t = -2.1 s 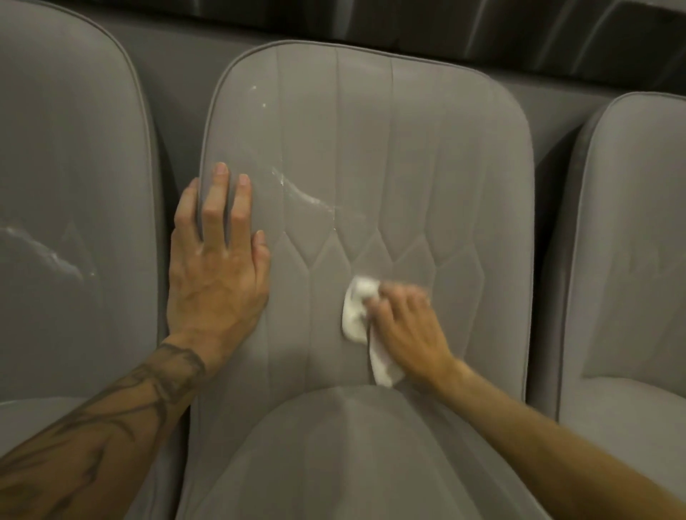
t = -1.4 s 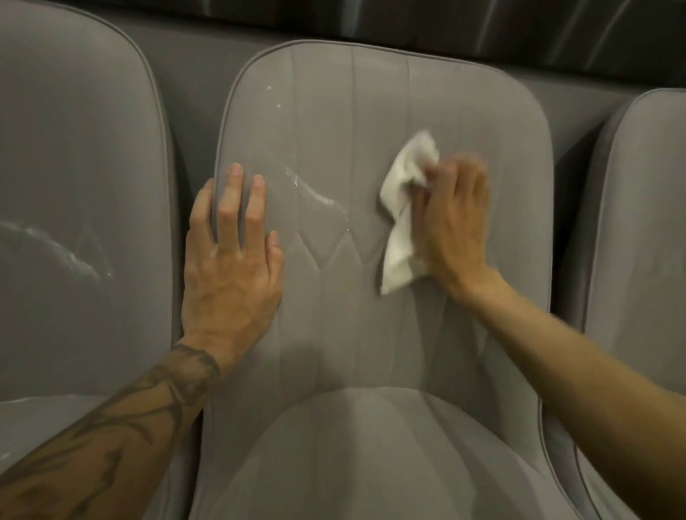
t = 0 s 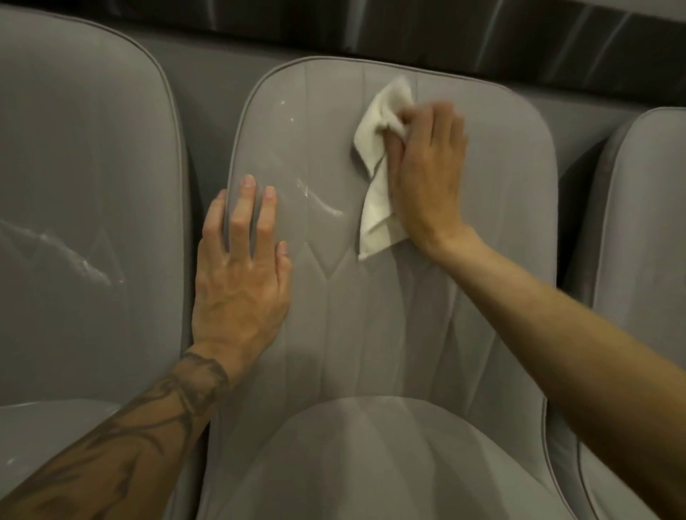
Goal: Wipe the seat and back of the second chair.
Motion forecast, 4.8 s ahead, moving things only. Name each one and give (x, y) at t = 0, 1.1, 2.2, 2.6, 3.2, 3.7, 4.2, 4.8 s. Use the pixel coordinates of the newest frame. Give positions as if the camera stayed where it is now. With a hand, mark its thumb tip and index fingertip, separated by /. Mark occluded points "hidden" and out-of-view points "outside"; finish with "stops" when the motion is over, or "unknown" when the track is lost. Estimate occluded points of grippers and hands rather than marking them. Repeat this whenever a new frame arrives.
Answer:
white cleaning cloth: (376, 161) (336, 348) (332, 149) (315, 319) (310, 310) (320, 253) (304, 110) (260, 173)
left hand: (272, 241)/(258, 188) (272, 242)/(260, 189) (271, 241)/(257, 189) (267, 241)/(256, 188) (266, 239)/(256, 188) (266, 241)/(256, 191) (228, 217)/(193, 156) (212, 213)/(206, 176)
right hand: (394, 127)/(409, 121) (348, 328)/(343, 317) (340, 110)/(354, 98) (325, 297)/(326, 281) (319, 289)/(319, 275) (336, 228)/(344, 212) (313, 63)/(327, 56) (271, 129)/(283, 120)

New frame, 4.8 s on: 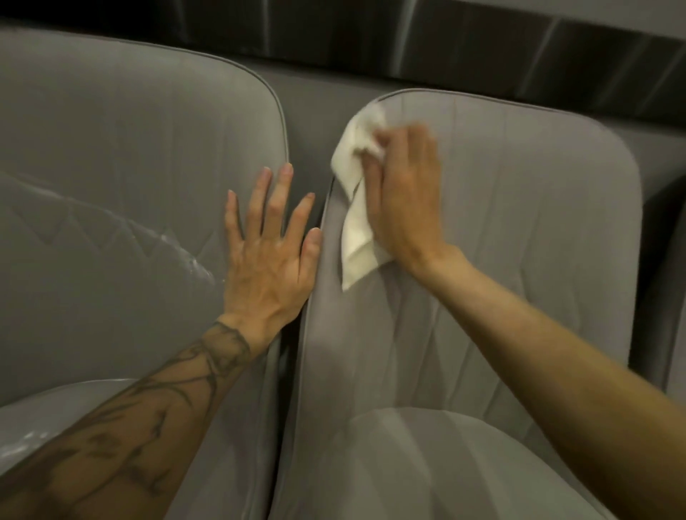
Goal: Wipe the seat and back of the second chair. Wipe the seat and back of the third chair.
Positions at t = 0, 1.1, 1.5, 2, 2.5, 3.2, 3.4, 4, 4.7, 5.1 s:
white cleaning cloth: (354, 193) (343, 211) (338, 259) (337, 260) (328, 322) (337, 394) (324, 468) (436, 429) outside outside
left hand: (311, 227)/(303, 193) (285, 279)/(278, 225) (287, 279)/(278, 224) (285, 280)/(278, 224) (285, 279)/(277, 224) (284, 280)/(275, 224) (285, 280)/(275, 224) (290, 280)/(278, 226) outside outside
right hand: (371, 155)/(380, 146) (352, 176)/(363, 165) (347, 231)/(355, 219) (353, 229)/(357, 218) (342, 293)/(345, 278) (347, 368)/(351, 354) (334, 447)/(341, 446) (472, 437)/(470, 434) (301, 513)/(299, 499) outside/(215, 516)

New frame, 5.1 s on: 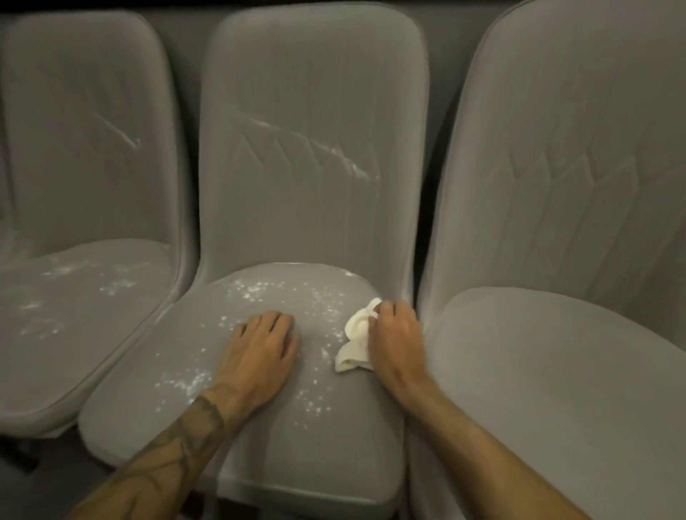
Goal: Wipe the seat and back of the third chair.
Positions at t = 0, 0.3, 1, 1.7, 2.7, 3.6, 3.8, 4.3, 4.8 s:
white cleaning cloth: (357, 339) (340, 326) (337, 303) (310, 305) (346, 306) (316, 297) (282, 296) (258, 303) (241, 310)
left hand: (292, 336)/(286, 334) (237, 305)/(237, 304) (212, 287)/(219, 289) stops
right hand: (382, 324)/(380, 325) (350, 315)/(365, 314) (350, 294)/(359, 298) (314, 296)/(329, 295) (350, 292)/(368, 302) (324, 287)/(336, 288) (288, 286)/(299, 286) (264, 292)/(277, 293) (245, 298)/(260, 299)

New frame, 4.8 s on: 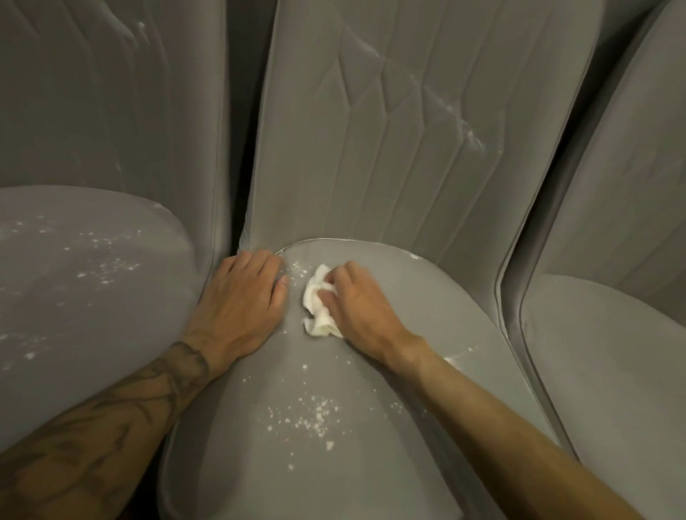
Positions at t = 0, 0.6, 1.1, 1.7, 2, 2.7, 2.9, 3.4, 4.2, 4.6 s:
white cleaning cloth: (315, 303) (326, 283) (318, 269) (269, 281) (280, 275) (275, 334) (336, 294) (369, 288) (356, 308) (373, 314)
left hand: (279, 279)/(275, 274) (275, 274)/(276, 271) (231, 291)/(238, 277) (226, 293)/(238, 274) (224, 293)/(237, 273) (225, 295)/(236, 276) (226, 294)/(237, 274) (227, 294)/(238, 274) stops
right hand: (326, 290)/(336, 289) (335, 269)/(344, 269) (329, 254)/(338, 258) (277, 266)/(289, 269) (286, 261)/(298, 260) (280, 315)/(290, 311) (345, 280)/(356, 281) (380, 279)/(393, 287) (369, 295)/(379, 299) (381, 307)/(393, 302)

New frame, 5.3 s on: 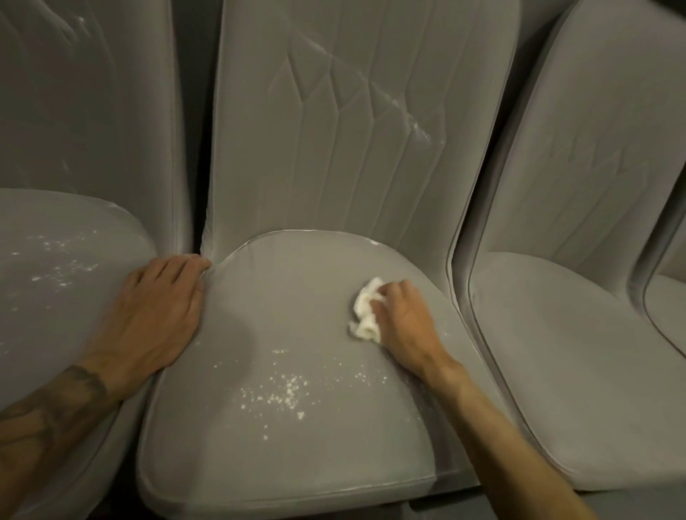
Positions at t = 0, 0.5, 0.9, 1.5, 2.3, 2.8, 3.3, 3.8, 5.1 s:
white cleaning cloth: (366, 312) (369, 334) (371, 332) (404, 324) (282, 362) (276, 336) (243, 302) (191, 308) (271, 360)
left hand: (197, 283)/(200, 270) (196, 284)/(198, 273) (196, 284)/(199, 271) (198, 283)/(201, 270) (197, 284)/(203, 269) (196, 283)/(204, 270) (184, 286)/(198, 267) (165, 316)/(163, 292) (192, 305)/(189, 303)
right hand: (368, 307)/(381, 306) (382, 319)/(387, 319) (381, 320)/(387, 320) (409, 313)/(415, 315) (290, 340)/(299, 334) (281, 319)/(293, 315) (252, 284)/(264, 279) (201, 285)/(214, 275) (293, 355)/(299, 345)

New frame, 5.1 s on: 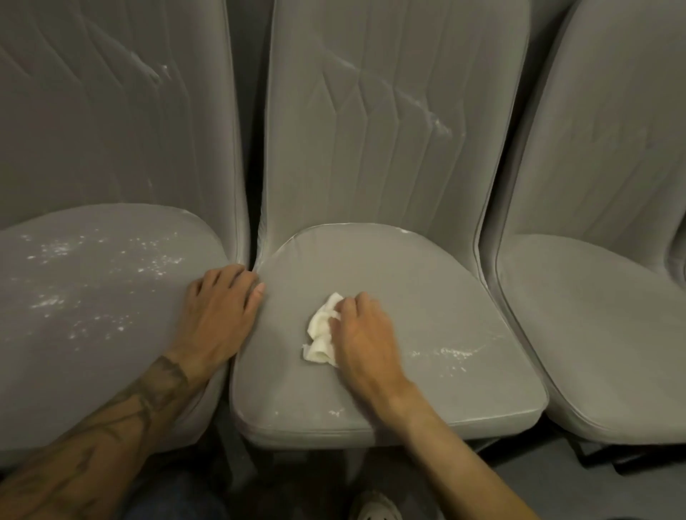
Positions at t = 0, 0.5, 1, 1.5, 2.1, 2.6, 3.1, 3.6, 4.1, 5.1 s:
white cleaning cloth: (322, 330) (346, 337) (366, 350) (395, 361) (475, 311) (468, 320) (448, 353) (361, 378) (309, 389) (252, 391)
right hand: (339, 326)/(344, 318) (366, 330)/(372, 323) (382, 340)/(387, 335) (406, 346)/(411, 342) (487, 303)/(497, 307) (486, 311)/(494, 320) (472, 345)/(476, 355) (385, 364)/(383, 369) (339, 368)/(333, 374) (274, 376)/(275, 366)

